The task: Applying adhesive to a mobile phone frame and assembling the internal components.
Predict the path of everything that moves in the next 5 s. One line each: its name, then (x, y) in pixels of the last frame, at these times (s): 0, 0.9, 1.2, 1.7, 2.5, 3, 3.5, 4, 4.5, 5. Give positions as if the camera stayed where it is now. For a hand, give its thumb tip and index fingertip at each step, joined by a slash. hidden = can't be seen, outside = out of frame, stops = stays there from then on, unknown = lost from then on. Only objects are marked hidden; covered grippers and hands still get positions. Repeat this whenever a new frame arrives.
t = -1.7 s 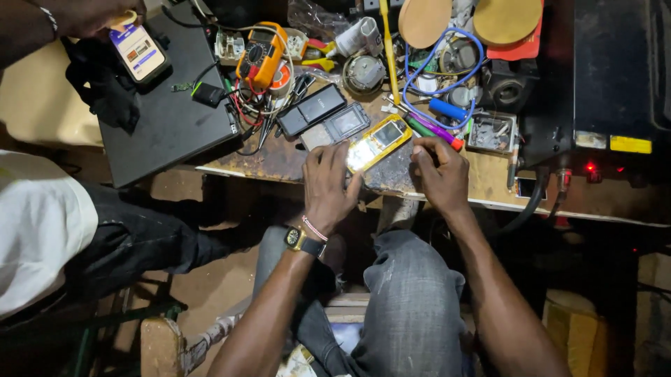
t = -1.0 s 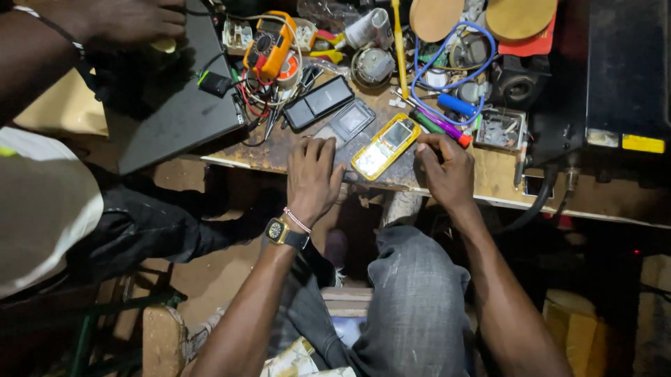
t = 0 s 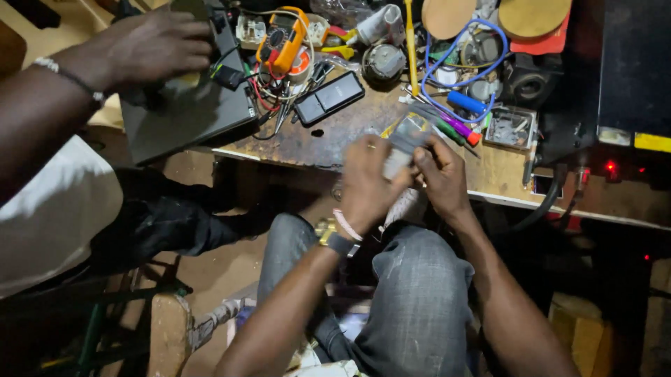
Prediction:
yellow phone body: (392, 132) (385, 148) (384, 146) (385, 143) (385, 140) (384, 142) (393, 151) (398, 151) (387, 159) (374, 139)
black phone front cover with keypad: (405, 146) (436, 131) (438, 132) (434, 135) (429, 137) (429, 137) (431, 136) (432, 130) (417, 140) (428, 134)
left hand: (406, 171)/(391, 152) (394, 172)/(372, 137) (397, 168)/(375, 138) (399, 163)/(379, 139) (400, 166)/(381, 141) (399, 169)/(379, 144) (402, 177)/(378, 143) (392, 160)/(380, 138) (357, 141)/(399, 147) (344, 132)/(393, 132)
right hand: (418, 148)/(413, 141) (421, 145)/(444, 123) (431, 141)/(439, 136) (429, 143)/(431, 133) (414, 148)/(426, 136) (413, 153)/(427, 132) (419, 150)/(432, 133) (410, 152)/(432, 132) (410, 154)/(421, 135) (432, 144)/(436, 127)

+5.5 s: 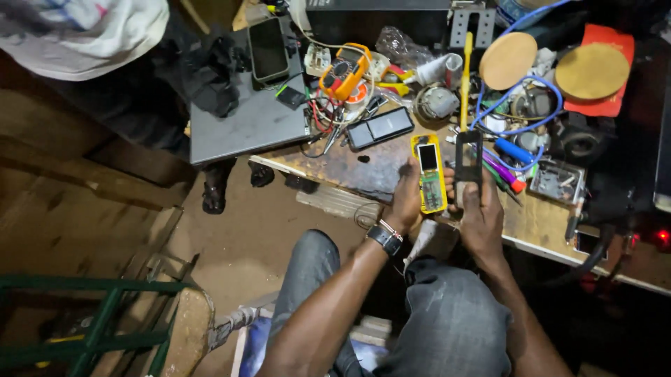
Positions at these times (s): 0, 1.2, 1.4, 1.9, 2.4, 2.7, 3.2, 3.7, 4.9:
left hand: (410, 160)/(447, 173) (413, 151)/(441, 165) (414, 151)/(443, 165) (407, 153)/(444, 171) (408, 151)/(441, 164) stops
right hand: (476, 183)/(476, 162) (475, 188)/(477, 167) (472, 187)/(473, 168) (468, 189)/(472, 167) (473, 184)/(477, 164) (486, 179)/(476, 160) (484, 175)/(478, 158) (500, 178)/(489, 159) (477, 188)/(474, 160)

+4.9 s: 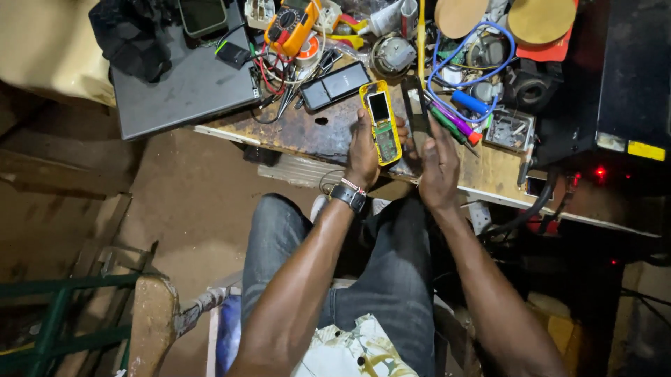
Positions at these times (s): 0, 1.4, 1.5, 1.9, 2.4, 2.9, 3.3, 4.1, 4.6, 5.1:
black phone front cover with keypad: (416, 115) (397, 119) (395, 120) (391, 123) (384, 129) stops
left hand: (362, 112)/(398, 119) (373, 125)/(391, 115) (373, 125)/(390, 113) (368, 123)/(386, 109) (360, 122)/(379, 116) (375, 122)/(395, 118) (374, 123)/(390, 114) (383, 129)/(394, 116) (381, 124)/(395, 116) (386, 130)/(399, 118)
right hand: (432, 140)/(428, 112) (396, 148)/(404, 119) (394, 149)/(402, 120) (390, 150)/(400, 121) (383, 160)/(394, 130) (415, 156)/(407, 131) (411, 146)/(405, 131) (405, 145)/(404, 135) (395, 156)/(401, 135) (395, 167)/(402, 134)

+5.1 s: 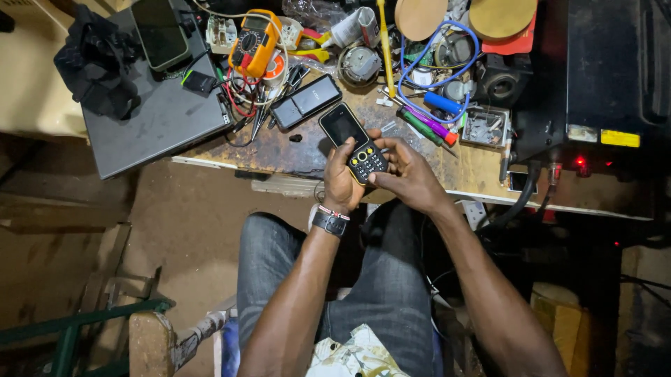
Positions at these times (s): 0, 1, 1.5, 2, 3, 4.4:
yellow phone body: (353, 145) (355, 145) (360, 147) (362, 160) (366, 163) (383, 156)
black phone front cover with keypad: (353, 143) (355, 144) (360, 146) (359, 161) (366, 164) (385, 155)
left hand: (357, 142)/(370, 128) (360, 144)/(371, 135) (364, 143)/(376, 131) (361, 141)/(366, 129) (371, 140)/(374, 132) (362, 135)/(406, 130)
right hand: (371, 178)/(375, 144) (385, 164)/(376, 147) (384, 159)/(380, 151) (372, 169)/(380, 168) (380, 159)/(381, 163) (398, 145)/(396, 147)

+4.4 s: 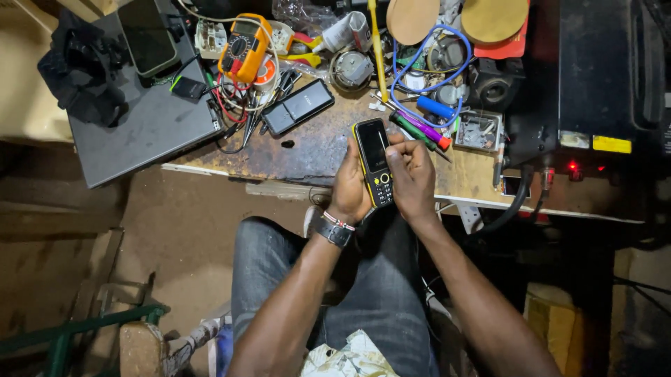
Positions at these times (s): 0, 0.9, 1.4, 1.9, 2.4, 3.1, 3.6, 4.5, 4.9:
yellow phone body: (374, 163) (345, 147) (342, 149) (343, 148) (341, 148) (343, 153) stops
black phone front cover with keypad: (376, 162) (350, 146) (350, 145) (353, 142) (362, 142) (364, 145) (365, 146) (378, 146) (378, 147)
left hand: (353, 142)/(398, 136) (331, 137)/(353, 122) (328, 134)/(351, 122) (330, 134)/(355, 128) (329, 129)/(341, 123) (326, 136)/(353, 134) (323, 137)/(348, 130) stops
right hand: (390, 152)/(387, 154) (349, 179)/(356, 148) (350, 178)/(359, 155) (359, 170)/(362, 147) (362, 172)/(365, 144) (381, 163)/(380, 144) (378, 158)/(380, 149) (375, 164)/(388, 144) (378, 161)/(390, 141)

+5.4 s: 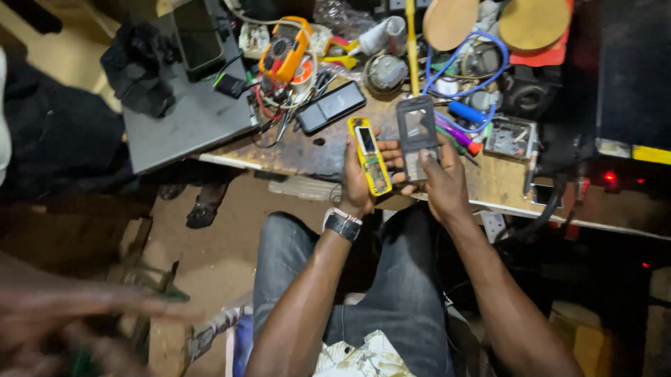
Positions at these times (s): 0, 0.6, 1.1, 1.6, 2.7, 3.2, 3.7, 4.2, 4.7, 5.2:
yellow phone body: (369, 156) (367, 152) (368, 152) (368, 153) (370, 152) (363, 152) (371, 149) (404, 138) (407, 140) (413, 143)
black phone front cover with keypad: (418, 138) (415, 141) (415, 142) (415, 144) (393, 149) (379, 150) (389, 141) (418, 139) (425, 141) (433, 143)
left hand: (350, 138)/(383, 132) (345, 135)/(377, 124) (343, 135)/(379, 125) (343, 136)/(381, 126) (344, 136)/(379, 139) (340, 143)/(362, 133) (360, 142)/(375, 123) (412, 152)/(400, 109) (416, 163)/(399, 112) (423, 171)/(404, 114)
right hand: (424, 151)/(424, 133) (424, 153)/(424, 130) (433, 152)/(423, 133) (422, 157)/(422, 136) (411, 163)/(401, 147) (388, 171)/(390, 156) (377, 179)/(395, 148) (389, 175)/(404, 140) (388, 179)/(406, 143) (394, 174)/(406, 154)

